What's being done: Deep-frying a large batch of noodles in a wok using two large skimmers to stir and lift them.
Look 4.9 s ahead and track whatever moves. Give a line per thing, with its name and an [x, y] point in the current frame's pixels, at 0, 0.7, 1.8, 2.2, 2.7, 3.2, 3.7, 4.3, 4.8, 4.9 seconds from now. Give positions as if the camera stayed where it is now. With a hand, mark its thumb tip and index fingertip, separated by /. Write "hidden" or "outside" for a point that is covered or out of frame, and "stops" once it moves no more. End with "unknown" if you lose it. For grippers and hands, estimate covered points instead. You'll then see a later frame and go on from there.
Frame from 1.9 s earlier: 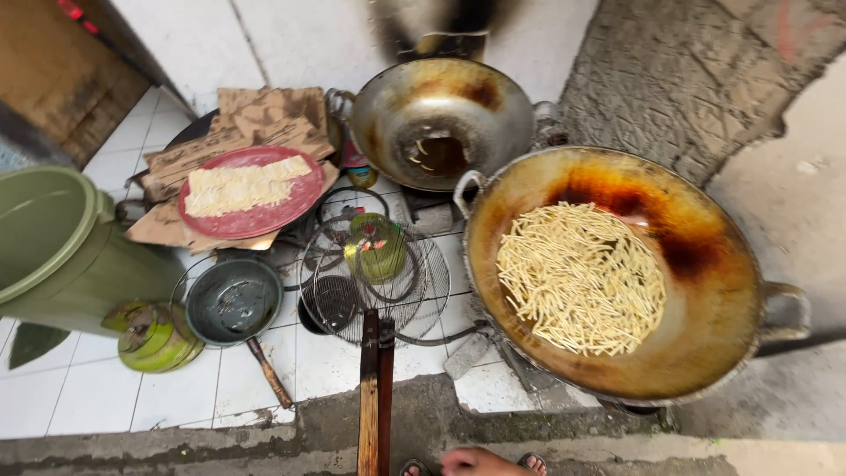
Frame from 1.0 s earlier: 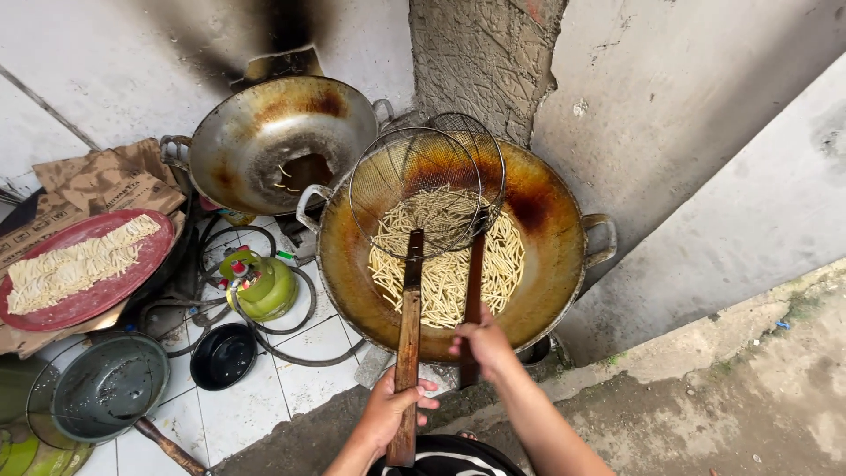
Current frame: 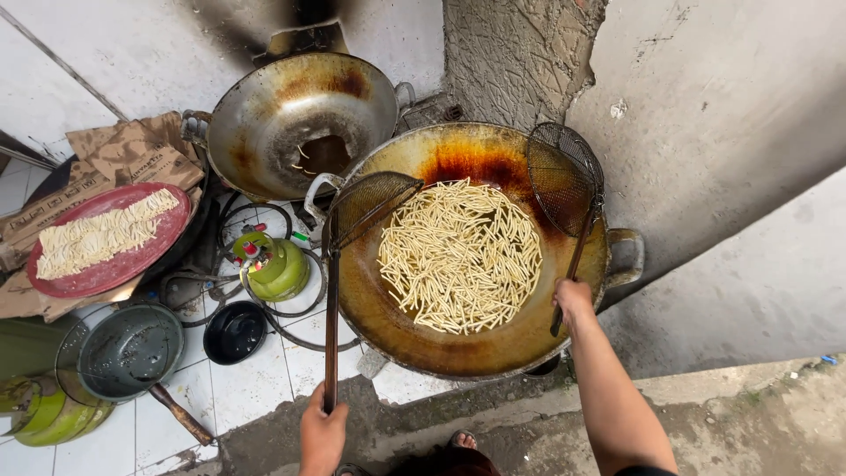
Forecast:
wire skimmer with light brown wooden handle: [336, 238] [320, 230] [327, 249] [325, 254] [319, 263] [314, 266] [324, 266] [331, 269] stops
wire skimmer with dark reddish wooden handle: [591, 214] [498, 235] [543, 273] [474, 282] [448, 282] [432, 291] [466, 295] [493, 244] [501, 231] [524, 218]
batch of pale yellow fried noodles: [460, 255] [441, 270] [444, 273] [416, 271] [405, 288] [407, 285] [414, 270] [449, 260] [434, 268] [434, 263]
left hand: [342, 406]/[331, 382] [338, 379]/[322, 358] [346, 374]/[331, 361] [347, 371]/[335, 360] [336, 368]/[331, 355] [326, 368]/[326, 359] [347, 367]/[343, 357] [366, 382]/[355, 373] [367, 384]/[351, 377] [366, 385]/[359, 377]
right hand: [559, 285]/[560, 282] [512, 341]/[510, 322] [542, 338]/[539, 343] [472, 372]/[478, 363] [450, 405]/[461, 381] [455, 451]/[468, 408] [505, 419]/[502, 373] [531, 361]/[525, 322] [541, 328]/[537, 293] [553, 312]/[552, 275]

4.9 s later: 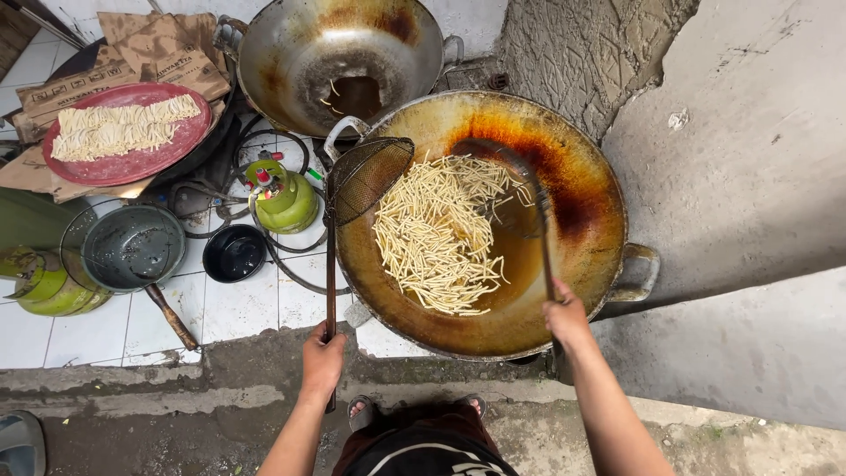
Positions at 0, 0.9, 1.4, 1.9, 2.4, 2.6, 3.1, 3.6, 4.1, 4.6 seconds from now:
wire skimmer with light brown wooden handle: [332, 217] [327, 213] [322, 215] [329, 219] [330, 218] [331, 221] [328, 218] [317, 224] [316, 219] [305, 206]
wire skimmer with dark reddish wooden handle: [541, 209] [489, 232] [484, 243] [499, 257] [602, 241] [568, 276] [461, 277] [446, 271] [439, 274] [448, 293]
batch of pale yellow fried noodles: [438, 231] [444, 220] [417, 251] [432, 262] [444, 260] [436, 258] [409, 241] [380, 255] [369, 262] [375, 248]
left hand: [343, 335]/[339, 326] [333, 331]/[326, 317] [327, 327]/[328, 316] [330, 325]/[330, 315] [333, 329]/[325, 316] [335, 330]/[326, 318] [326, 327]/[324, 313] [315, 320]/[320, 308] [309, 320]/[315, 307] [298, 322]/[304, 306]
right hand: [543, 310]/[553, 273] [479, 295]/[486, 286] [487, 377]/[493, 345] [515, 408]/[525, 369] [585, 321]/[598, 309] [548, 339]/[551, 339] [434, 354]/[441, 343] [416, 390]/[435, 364] [416, 425]/[439, 393] [441, 460]/[459, 414]

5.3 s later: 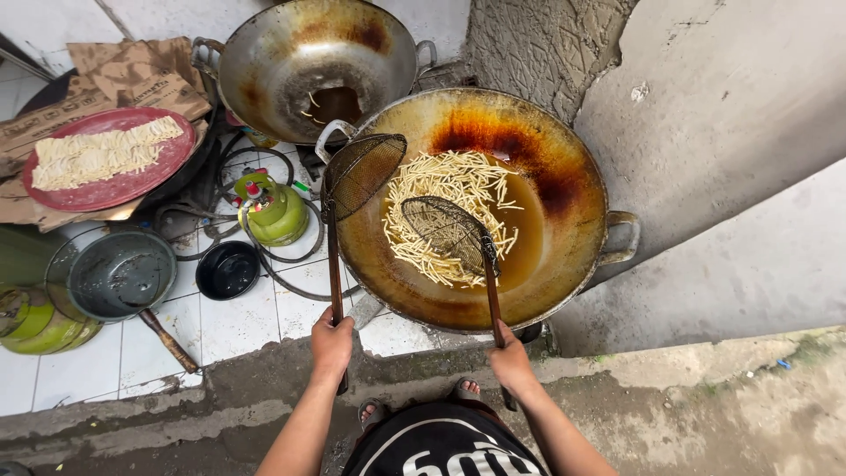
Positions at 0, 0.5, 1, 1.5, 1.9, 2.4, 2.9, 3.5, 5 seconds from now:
wire skimmer with light brown wooden handle: [330, 212] [325, 210] [334, 206] [328, 205] [328, 169] [342, 132] [395, 187] [362, 161] [315, 236]
wire skimmer with dark reddish wooden handle: [485, 249] [473, 210] [494, 195] [474, 190] [520, 186] [586, 193] [522, 234] [524, 241] [591, 303]
batch of pale yellow fried noodles: [447, 212] [448, 220] [460, 221] [465, 218] [452, 218] stops
left hand: [352, 324]/[339, 308] [355, 323]/[336, 312] [365, 319]/[346, 308] [363, 318]/[343, 308] [357, 324]/[339, 311] [336, 298]/[329, 302] [349, 327]/[344, 326] [332, 320]/[324, 329] [309, 366]/[302, 373]
right hand: [490, 356]/[495, 323] [479, 298]/[485, 269] [514, 306]/[515, 268] [503, 288]/[500, 254] [550, 337]/[559, 303] [564, 360]/[581, 350] [532, 376]/[539, 371] [524, 371]/[531, 375] [575, 425]/[573, 431]

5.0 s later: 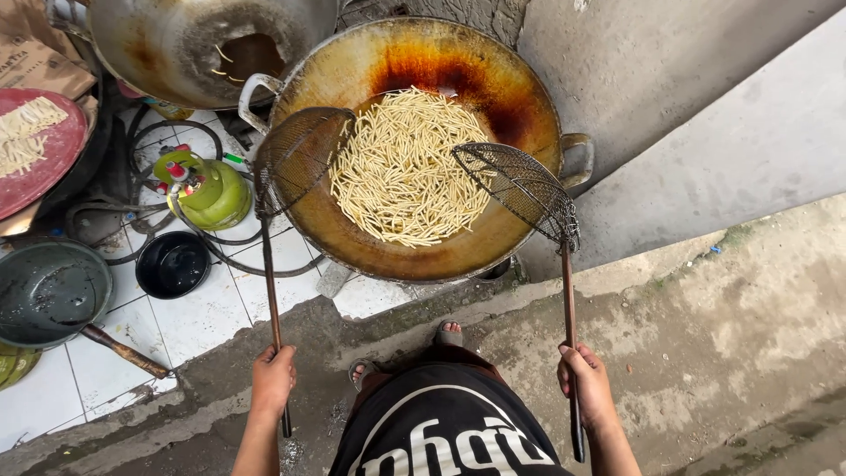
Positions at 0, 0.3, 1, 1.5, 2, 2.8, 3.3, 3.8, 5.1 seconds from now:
wire skimmer with light brown wooden handle: [266, 212] [259, 207] [254, 199] [270, 203] [267, 204] stops
wire skimmer with dark reddish wooden handle: [563, 231] [566, 228] [563, 223] [563, 222] [562, 219] [567, 213] [563, 213] [557, 208] [554, 210]
left hand: [292, 347]/[286, 357] [285, 341]/[280, 351] [289, 330]/[282, 341] [294, 328]/[285, 342] [285, 336]/[281, 345] stops
right hand: [562, 348]/[561, 354] [563, 339]/[558, 344] [559, 331]/[551, 335] [562, 331]/[551, 333] [560, 330]/[551, 334] [558, 321]/[548, 327] [556, 314]/[547, 322] [553, 305]/[544, 315] [552, 300]/[544, 312]

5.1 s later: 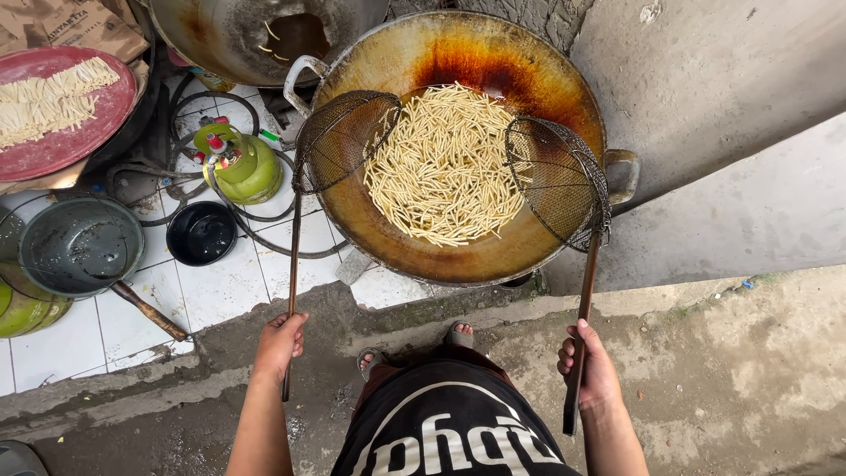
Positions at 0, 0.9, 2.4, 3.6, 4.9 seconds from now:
wire skimmer with dark reddish wooden handle: [595, 227] [598, 225] [602, 227] [600, 230] [641, 233]
left hand: [306, 315]/[299, 327] [304, 315]/[298, 326] [289, 315]/[285, 326] [290, 315]/[287, 322] [319, 309]/[314, 317]
right hand: [580, 320]/[570, 331] [582, 318]/[571, 328] [582, 310]/[566, 325] [574, 316]/[559, 330] [600, 326]/[592, 338]

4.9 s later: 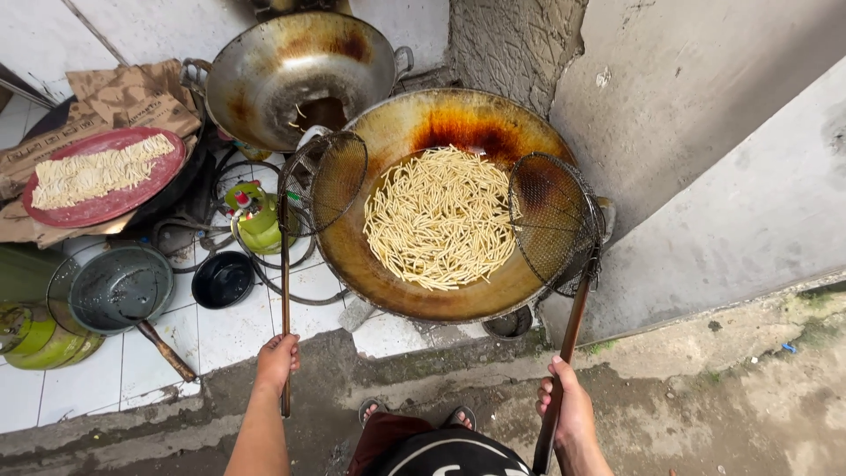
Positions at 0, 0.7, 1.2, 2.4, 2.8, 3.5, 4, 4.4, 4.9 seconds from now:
wire skimmer with light brown wooden handle: [286, 218] [280, 215] [279, 216] [272, 216] stops
wire skimmer with dark reddish wooden handle: [590, 262] [585, 264] [584, 265] [581, 257] [571, 258] [576, 260] stops
left hand: [297, 336]/[290, 343] [295, 336]/[294, 340] [294, 336]/[291, 342] [283, 336]/[279, 342] [274, 335]/[269, 343] [274, 336]/[270, 342] [275, 335]/[277, 337] stops
right hand: [556, 355]/[552, 369] [550, 359]/[546, 369] [550, 360]/[547, 371] [543, 343]/[539, 358] [536, 339]/[531, 354] [539, 336]/[532, 351] stops

